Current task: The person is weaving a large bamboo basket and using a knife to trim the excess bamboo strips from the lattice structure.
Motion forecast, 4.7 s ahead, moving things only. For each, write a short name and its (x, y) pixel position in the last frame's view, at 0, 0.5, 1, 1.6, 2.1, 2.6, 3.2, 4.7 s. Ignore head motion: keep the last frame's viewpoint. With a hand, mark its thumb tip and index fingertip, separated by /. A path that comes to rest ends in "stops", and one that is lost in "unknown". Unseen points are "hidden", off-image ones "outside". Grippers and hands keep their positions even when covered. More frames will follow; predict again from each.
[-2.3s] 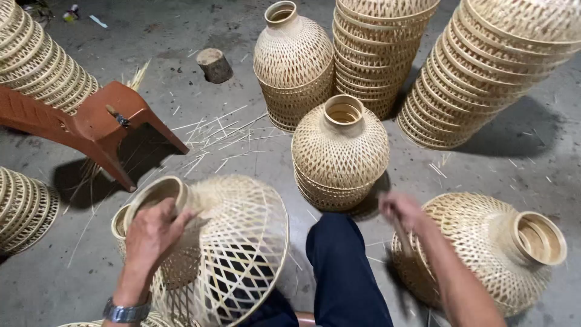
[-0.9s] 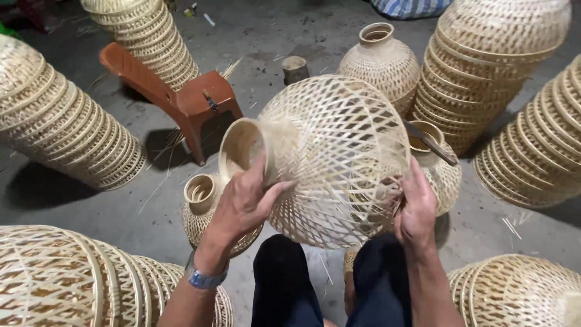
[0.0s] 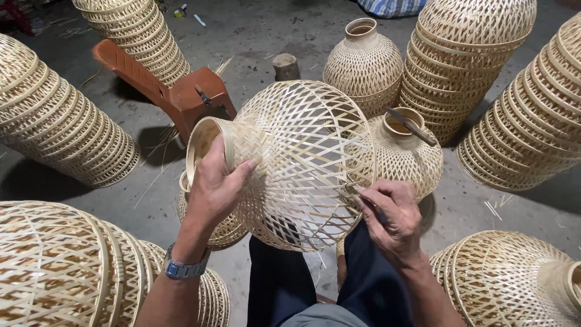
woven bamboo basket: (292, 165) (299, 164) (291, 163) (290, 167) (294, 176) stops
left hand: (254, 161)/(246, 137) (264, 169)/(253, 141) (255, 173)/(242, 143) (253, 176)/(242, 151) (261, 178)/(247, 156) (260, 181)/(247, 156) (267, 180)/(250, 161) (257, 184)/(241, 164)
right hand: (359, 201)/(363, 190) (340, 199)/(343, 192) (335, 199)/(340, 192) (333, 197)/(336, 189) (330, 198)/(332, 189) (326, 198)/(331, 190) (344, 200)/(340, 185) (340, 207)/(344, 194)

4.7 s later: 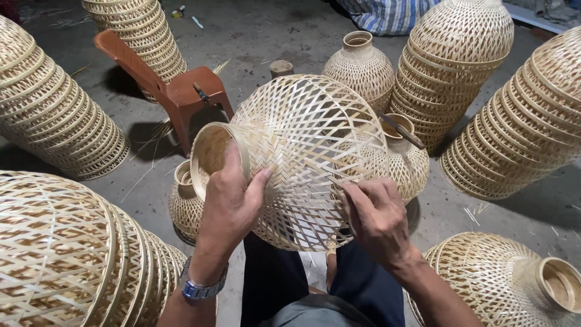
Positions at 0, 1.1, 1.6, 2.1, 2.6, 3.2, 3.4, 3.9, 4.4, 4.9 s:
woven bamboo basket: (296, 163) (283, 150) (279, 153) (273, 149) (272, 150) (276, 162) (277, 170) (297, 212) (311, 227) (315, 229)
left hand: (265, 170)/(251, 151) (266, 177)/(240, 145) (267, 178)/(238, 146) (268, 179)/(239, 148) (271, 178)/(238, 146) (270, 172)/(243, 142) (268, 178)/(245, 149) (272, 205)/(258, 171) (287, 221)/(282, 190) (284, 223)/(287, 190)
right hand: (340, 197)/(345, 184) (323, 185)/(326, 174) (315, 183)/(317, 174) (309, 178)/(319, 173) (312, 176)/(319, 174) (313, 184)/(308, 173) (318, 193)/(306, 177) (336, 216)/(327, 199) (354, 234)/(330, 223) (352, 240)/(333, 225)

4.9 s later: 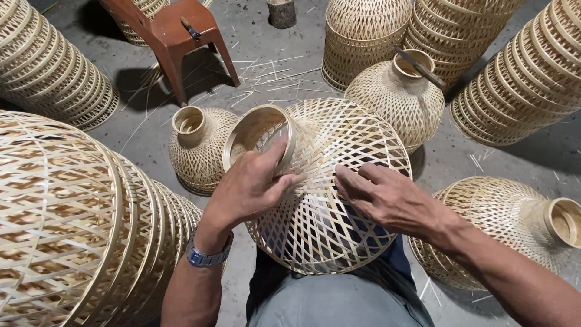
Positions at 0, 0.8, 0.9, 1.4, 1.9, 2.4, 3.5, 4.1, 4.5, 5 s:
woven bamboo basket: (322, 183) (322, 183) (323, 183) (324, 184) (325, 185) (326, 185) (312, 189) (307, 191) (303, 192) (297, 191)
left hand: (290, 177)/(293, 143) (295, 179)/(296, 141) (295, 179)/(296, 144) (303, 177)/(299, 137) (305, 179)/(304, 131) (304, 181)/(306, 134) (305, 183)/(294, 138) (305, 180)/(293, 142) (300, 179)/(290, 145) (296, 190)/(282, 149)
right hand: (359, 195)/(340, 180) (361, 198)/(341, 181) (361, 198)/(341, 182) (344, 200)/(332, 181) (342, 202)/(337, 187) (339, 203)/(330, 187) (333, 212)/(334, 194) (332, 210)/(327, 193) (330, 212)/(326, 191) (332, 224)/(330, 200)

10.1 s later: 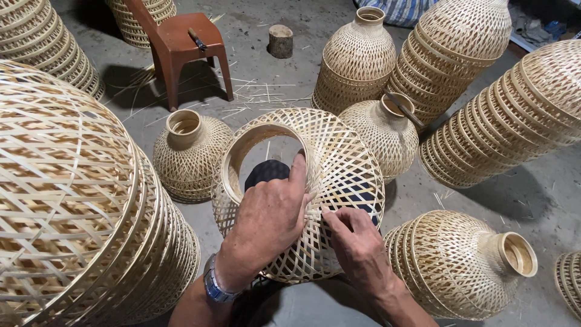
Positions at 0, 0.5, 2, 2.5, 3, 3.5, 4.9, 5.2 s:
woven bamboo basket: (298, 193) (299, 195) (301, 193) (301, 192) (302, 194) (302, 194) (309, 160) (309, 162)
left hand: (308, 197)/(296, 156) (309, 196)/(298, 156) (303, 196)/(295, 158) (303, 198)/(296, 157) (303, 197)/(295, 160) (304, 199)/(295, 156) (287, 178)/(271, 151) (289, 181)/(273, 153)
right hand: (334, 230)/(327, 210) (337, 232)/(326, 210) (330, 222)/(333, 209) (330, 219)/(332, 210) (330, 219)/(333, 208) (330, 220)/(331, 203) (329, 197)/(333, 184) (330, 205)/(331, 181)

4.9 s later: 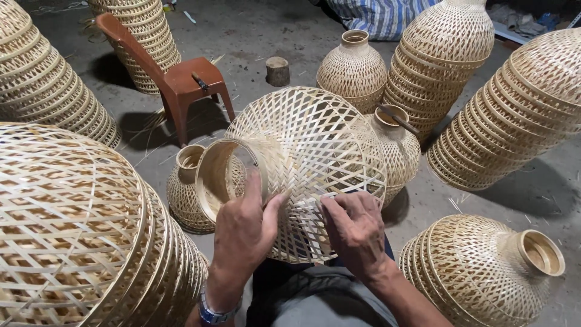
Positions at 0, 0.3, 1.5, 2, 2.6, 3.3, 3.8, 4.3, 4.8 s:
woven bamboo basket: (299, 176) (299, 178) (303, 188) (310, 194) (336, 195) (340, 207) (341, 208) (344, 207) (335, 198)
left hand: (280, 196)/(263, 173) (282, 198)/(264, 175) (269, 187)/(257, 173) (288, 190)/(277, 186) (282, 169)/(278, 157) (296, 179)/(293, 166) (298, 181)/(293, 166) (301, 183)/(294, 171) (299, 175)/(294, 167)
right hand: (323, 210)/(324, 196) (326, 218)/(322, 194) (341, 218)/(345, 201) (319, 215)/(324, 196) (434, 188)/(434, 179) (394, 226)/(391, 218) (396, 229)/(389, 223) (399, 201)/(387, 197) (399, 199)/(385, 198)

